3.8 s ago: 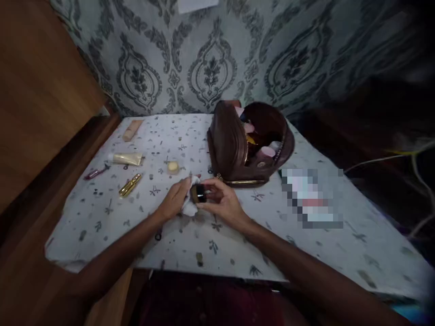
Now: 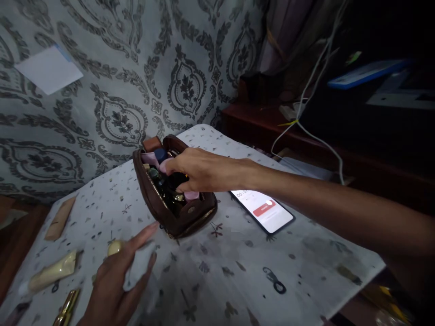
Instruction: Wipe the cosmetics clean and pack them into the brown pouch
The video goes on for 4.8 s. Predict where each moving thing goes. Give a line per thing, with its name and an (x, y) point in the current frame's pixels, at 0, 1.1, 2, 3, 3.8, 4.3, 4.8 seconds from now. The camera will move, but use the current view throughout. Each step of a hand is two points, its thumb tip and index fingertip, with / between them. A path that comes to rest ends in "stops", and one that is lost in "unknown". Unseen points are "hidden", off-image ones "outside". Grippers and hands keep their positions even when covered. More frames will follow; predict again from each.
black-lidded cosmetic jar: (175, 183) (171, 195) hidden (175, 196) stops
white wipe: (139, 264) (155, 234) (155, 235) (156, 235) (95, 310) (76, 303) (94, 322)
left hand: (155, 253)/(151, 226) (149, 233)/(162, 199) (148, 234)/(161, 202) (156, 238)/(160, 203) (88, 321)/(96, 288) (66, 322)/(66, 297) outside/(94, 295)
right hand: (181, 185)/(171, 182) (179, 189)/(176, 191) unknown

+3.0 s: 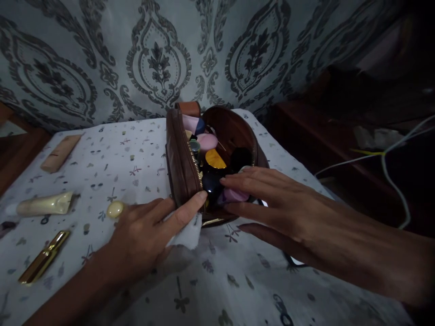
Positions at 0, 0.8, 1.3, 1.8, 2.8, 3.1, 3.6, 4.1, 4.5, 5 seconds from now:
white wipe: (189, 233) (85, 265) (65, 244) (86, 295) (83, 285) (78, 271) (136, 285) (127, 272) (87, 272) (99, 280)
shiny gold cosmetic tube: (44, 256) (44, 256) hidden hidden (146, 240) (134, 234) (144, 237) (155, 240) (144, 242) (152, 233)
left hand: (185, 234)/(203, 192) (76, 273)/(90, 244) (52, 258)/(55, 235) (83, 308)/(91, 267) (97, 262)/(117, 260) (91, 266)/(113, 248) (134, 290)/(144, 262) (123, 278)/(128, 269) (85, 269)/(120, 268) (97, 251)/(140, 271)

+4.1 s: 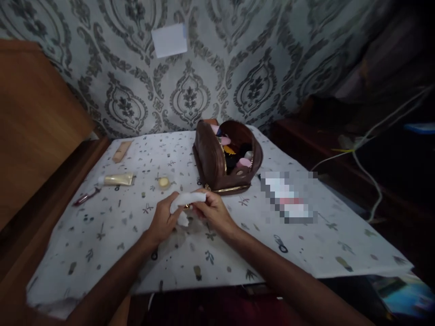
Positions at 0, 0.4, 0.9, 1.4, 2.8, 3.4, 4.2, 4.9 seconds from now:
white wipe: (185, 203) (169, 194) (174, 200) (174, 193) (173, 220) (177, 199) hidden hidden
shiny gold cosmetic tube: (190, 207) (182, 207) (189, 200) (190, 201) (186, 205) (187, 206) (185, 208) (186, 196)
left hand: (185, 202)/(183, 205) (174, 186)/(181, 201) (174, 184)/(192, 203) (177, 187)/(175, 185) (180, 194)/(174, 208) (179, 198)/(181, 197) (180, 199)/(180, 208) unknown
right hand: (190, 198)/(191, 201) (190, 198)/(186, 200) (200, 201)/(192, 195) (204, 199)/(198, 194) (193, 204)/(192, 204) (189, 209)/(192, 207) (191, 209)/(192, 210) (197, 201)/(197, 199)

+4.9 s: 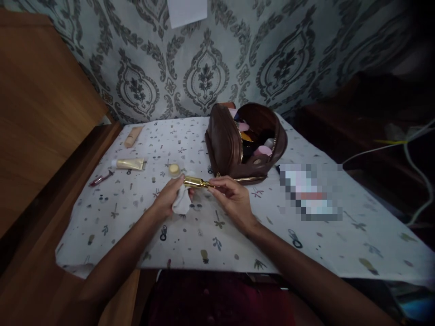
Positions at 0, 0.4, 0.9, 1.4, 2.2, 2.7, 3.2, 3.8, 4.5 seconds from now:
white wipe: hidden (199, 212) (217, 209) hidden hidden hidden hidden hidden hidden
shiny gold cosmetic tube: (197, 183) (199, 182) (255, 156) (281, 143) (264, 155) (255, 161) (253, 159) (254, 155) (255, 152)
right hand: (208, 188)/(208, 186) (205, 191)/(206, 190) (286, 157)/(281, 153) (307, 122)/(308, 122) (265, 140)/(261, 150) (268, 147)/(260, 140) (268, 144)/(264, 144) (270, 142)/(264, 137) (234, 185)/(227, 189)

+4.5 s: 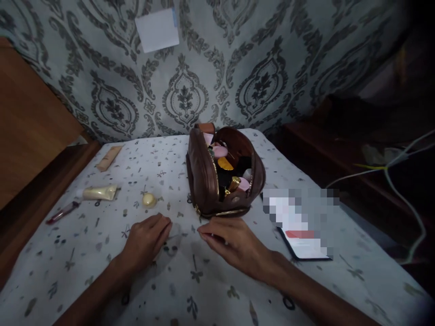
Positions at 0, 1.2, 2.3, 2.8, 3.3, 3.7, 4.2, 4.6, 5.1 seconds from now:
white wipe: hidden (146, 209) (151, 232) (158, 226) (154, 239) (153, 253) (164, 250) (219, 201) (219, 204)
small round pale yellow jar: (148, 199) hidden hidden hidden (164, 216) (172, 213) (217, 192) (231, 160) (224, 171)
left hand: (169, 226)/(170, 226) (149, 204)/(149, 206) (152, 208)/(160, 206) (162, 222)/(166, 209) (152, 216)/(164, 205) (156, 215)/(161, 229) (176, 216)/(187, 214) (200, 207)/(218, 190) (196, 208)/(216, 194)
right hand: (202, 233)/(195, 237) (156, 230)/(157, 210) (150, 232)/(160, 212) (158, 223)/(162, 219) (153, 229)/(160, 212) (163, 222)/(163, 211) (203, 206)/(214, 182) (230, 171)/(231, 154) (236, 171)/(229, 177)

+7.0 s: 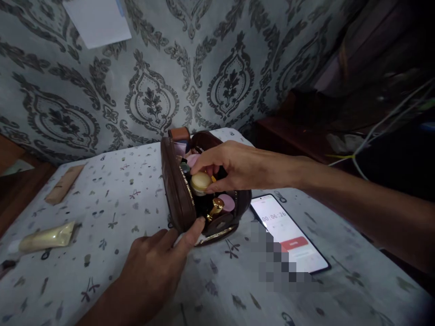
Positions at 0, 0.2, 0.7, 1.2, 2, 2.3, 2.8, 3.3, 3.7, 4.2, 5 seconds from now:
shiny gold cosmetic tube: (215, 208) (215, 208) (215, 208) (215, 208) (218, 171) (222, 167) (209, 143) (197, 140) (190, 138) (185, 146) hidden
small round pale yellow jar: (200, 182) (196, 190) (190, 193) hidden hidden hidden hidden (190, 200) stops
left hand: (170, 244)/(202, 217) (174, 241)/(200, 221) (176, 238)/(202, 220) (176, 242)/(202, 221) (168, 250)/(198, 225) (166, 250)/(199, 225) (170, 249)/(200, 219) (166, 243)/(202, 223) (171, 241)/(202, 221) (170, 240)/(202, 221) (174, 239)/(197, 223)
right hand: (203, 192)/(196, 184) (202, 196)/(196, 187) (194, 202)/(193, 192) (190, 187)/(198, 192) (224, 166)/(221, 165) (225, 152)/(221, 151) (214, 134)/(209, 135) (203, 133)/(197, 135) (194, 132)/(189, 132) (192, 141)/(184, 142) (179, 148)/(175, 148)

